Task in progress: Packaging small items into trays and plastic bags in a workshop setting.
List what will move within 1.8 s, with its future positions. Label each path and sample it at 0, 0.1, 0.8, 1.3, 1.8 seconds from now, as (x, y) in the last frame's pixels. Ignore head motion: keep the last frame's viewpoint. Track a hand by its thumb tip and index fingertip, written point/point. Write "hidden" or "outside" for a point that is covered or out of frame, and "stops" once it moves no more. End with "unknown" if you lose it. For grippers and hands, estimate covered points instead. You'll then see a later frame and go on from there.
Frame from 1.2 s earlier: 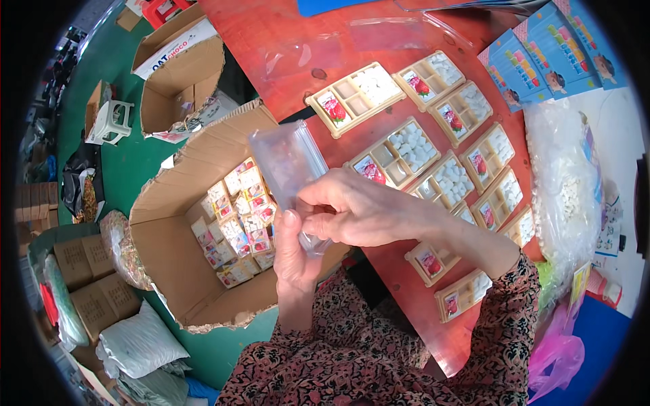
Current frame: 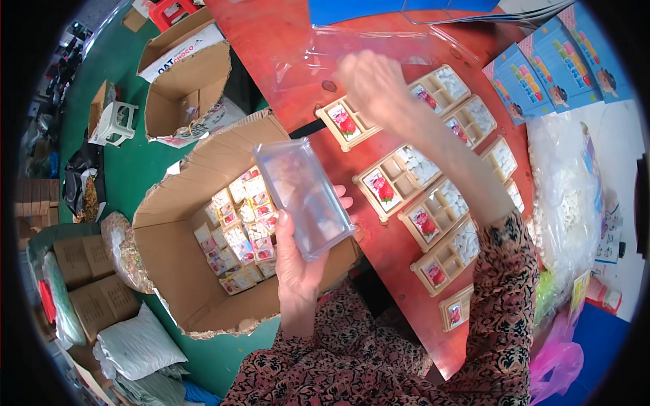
stack of clear plastic lids: (304, 198) (296, 200) (307, 199) (322, 203) (337, 209)
left hand: (278, 210)/(314, 178) (276, 212)/(311, 181) (280, 229)/(323, 218) (299, 239)/(326, 209) (330, 234)/(352, 216)
right hand: (343, 81)/(346, 83) (310, 139)/(321, 141) (318, 251)/(321, 256) (339, 264)/(342, 270) (346, 254)/(351, 258)

